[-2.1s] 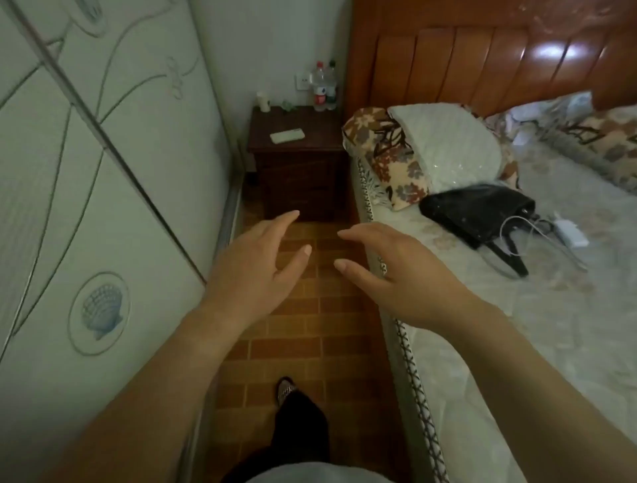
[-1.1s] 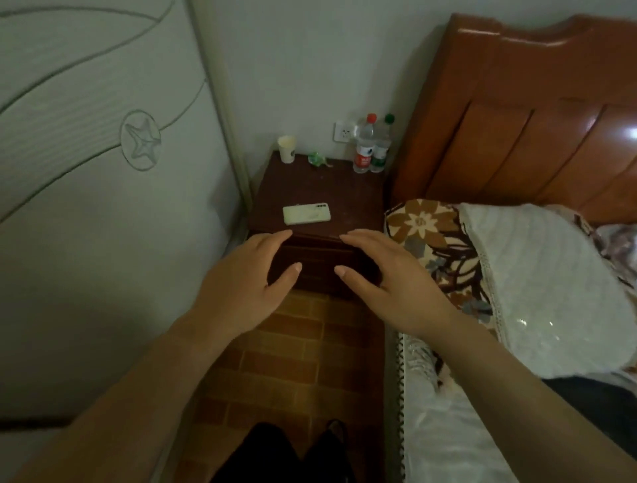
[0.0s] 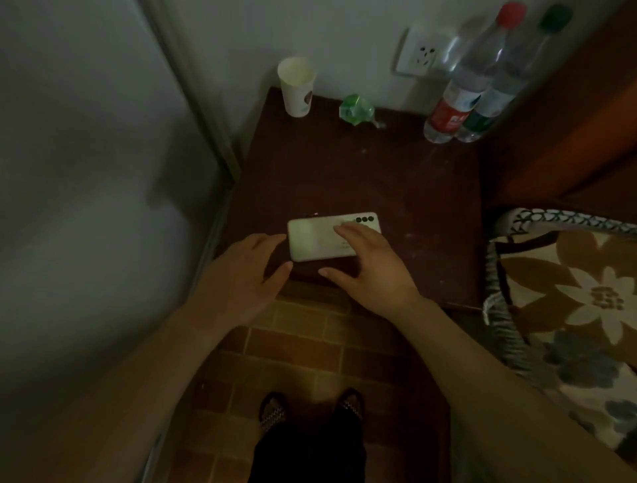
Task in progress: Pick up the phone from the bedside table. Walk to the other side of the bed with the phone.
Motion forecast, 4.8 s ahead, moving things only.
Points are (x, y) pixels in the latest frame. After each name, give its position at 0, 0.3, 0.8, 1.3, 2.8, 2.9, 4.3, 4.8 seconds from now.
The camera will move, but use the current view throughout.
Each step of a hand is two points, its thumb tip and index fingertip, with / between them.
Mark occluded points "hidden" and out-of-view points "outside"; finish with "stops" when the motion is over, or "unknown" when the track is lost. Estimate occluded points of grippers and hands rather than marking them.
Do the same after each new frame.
pale green smartphone: (330, 236) (326, 236) (332, 253) (329, 261) hidden hidden hidden hidden
left hand: (291, 261)/(286, 228) (282, 252)/(276, 225) (279, 259)/(273, 235) (274, 261)/(270, 231) unknown
right hand: (320, 270)/(334, 225) (308, 255)/(323, 209) (317, 278)/(330, 222) (320, 282)/(334, 237) unknown

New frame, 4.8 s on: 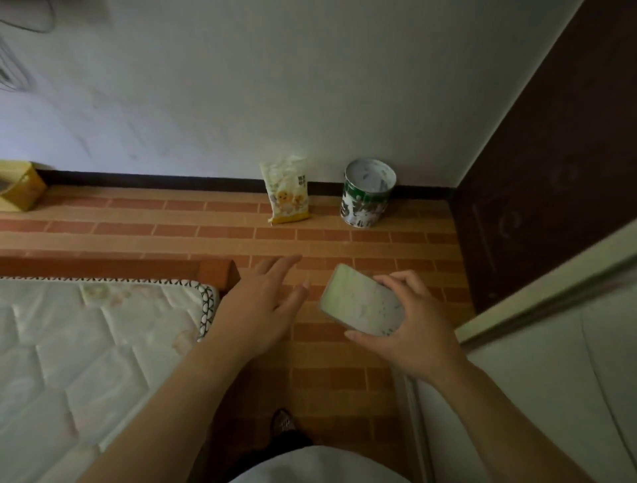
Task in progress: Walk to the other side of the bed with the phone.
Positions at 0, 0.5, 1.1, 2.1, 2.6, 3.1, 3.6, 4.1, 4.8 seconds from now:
pale green smartphone: (364, 302) (324, 167) (237, 87) (20, 38) outside outside outside outside outside
left hand: (310, 281)/(305, 251) (279, 154)/(274, 141) (207, 83)/(197, 83) outside outside outside outside outside outside
right hand: (346, 337)/(371, 274) (310, 183)/(328, 154) (236, 97)/(235, 80) (21, 45)/(13, 35) outside outside outside outside outside

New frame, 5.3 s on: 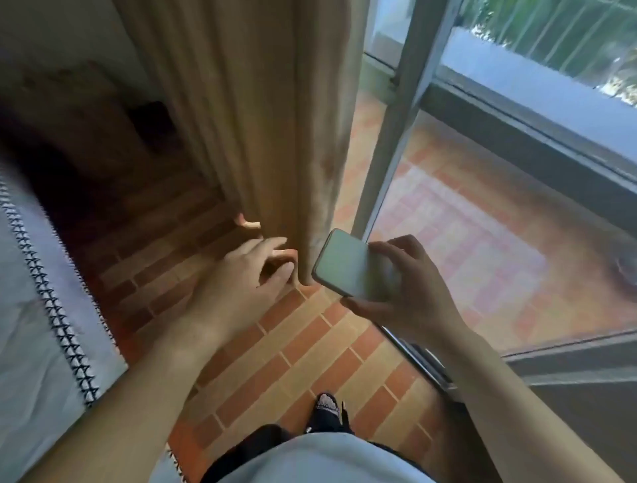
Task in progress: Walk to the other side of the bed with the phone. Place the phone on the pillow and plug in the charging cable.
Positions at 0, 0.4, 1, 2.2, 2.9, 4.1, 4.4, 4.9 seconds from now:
pale green smartphone: (358, 269) (207, 137) outside outside outside outside outside outside
left hand: (289, 262)/(289, 236) (187, 173)/(183, 157) (58, 65)/(58, 65) outside outside outside outside outside
right hand: (342, 303)/(365, 242) (231, 197)/(240, 157) (96, 84)/(100, 60) outside outside outside outside outside

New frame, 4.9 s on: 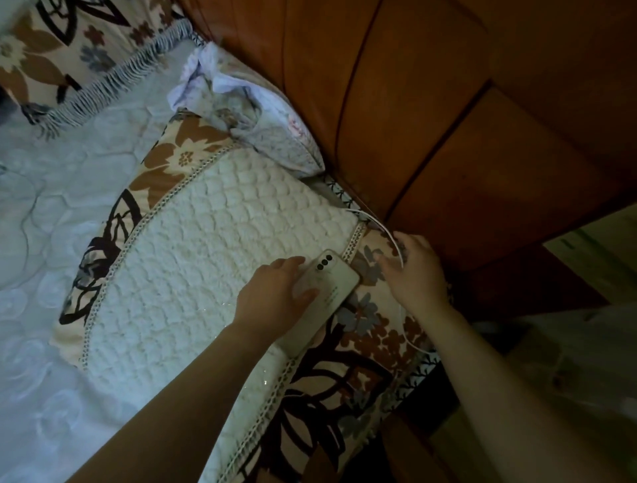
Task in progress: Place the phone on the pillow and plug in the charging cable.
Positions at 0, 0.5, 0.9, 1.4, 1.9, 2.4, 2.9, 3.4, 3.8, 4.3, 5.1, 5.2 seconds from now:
pale green smartphone: (318, 297) (332, 306) (332, 322) (323, 313) (338, 372) (338, 372) (338, 372) (315, 320) (325, 323) (333, 335) (335, 323) (334, 336)
white charging cable: (401, 261) (395, 284) (396, 342) (410, 348) (403, 325) (401, 389) (354, 414) (362, 458) (367, 458) (374, 465) outside outside
left hand: (318, 286)/(303, 252) (324, 298)/(308, 267) (323, 298)/(304, 279) (313, 288)/(290, 255) (373, 252)/(361, 246) (395, 292)/(395, 270) (374, 386)/(393, 380) (314, 317)/(291, 281) (329, 323)/(297, 295) (317, 314)/(305, 296) (308, 268)/(309, 248) (307, 278)/(311, 256)
right hand: (378, 251)/(393, 232) (394, 288)/(392, 272) (397, 362)/(395, 348) (368, 249)/(370, 244) (408, 340)/(407, 338) (437, 358)/(427, 341) (402, 295)/(396, 294) (384, 341)/(380, 340) (383, 338)/(383, 337) (395, 337)/(390, 337) (413, 410)/(410, 419) (415, 419)/(413, 430)

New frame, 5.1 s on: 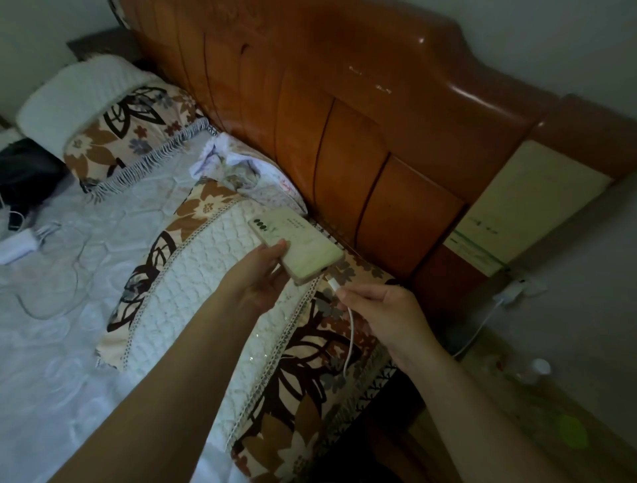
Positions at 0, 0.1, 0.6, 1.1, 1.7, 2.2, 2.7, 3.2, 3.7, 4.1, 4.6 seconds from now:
pale green smartphone: (297, 245) (295, 246) (286, 259) (288, 265) (291, 269) (295, 270) (298, 269) (292, 259) (292, 256) (300, 258) (311, 264)
white charging cable: (347, 364) (347, 363) (345, 376) (344, 382) (349, 389) (352, 396) (351, 395) (347, 391) (345, 388) (345, 390) (349, 384)
left hand: (288, 241)/(290, 238) (288, 244)/(291, 241) (281, 256)/(284, 247) (284, 261)/(287, 253) (284, 264)/(285, 253) (287, 265)/(272, 251) (291, 265)/(271, 247) (286, 258)/(265, 233) (285, 255)/(267, 231) (297, 261)/(277, 233) (309, 262)/(289, 236)
right hand: (336, 290)/(333, 291) (335, 291)/(333, 292) (332, 297)/(331, 299) (333, 306)/(331, 296) (337, 310)/(335, 304) (340, 319)/(337, 316) (340, 319)/(337, 316) (334, 317)/(331, 312) (333, 311)/(331, 306) (337, 313)/(337, 306) (334, 308)/(353, 276)

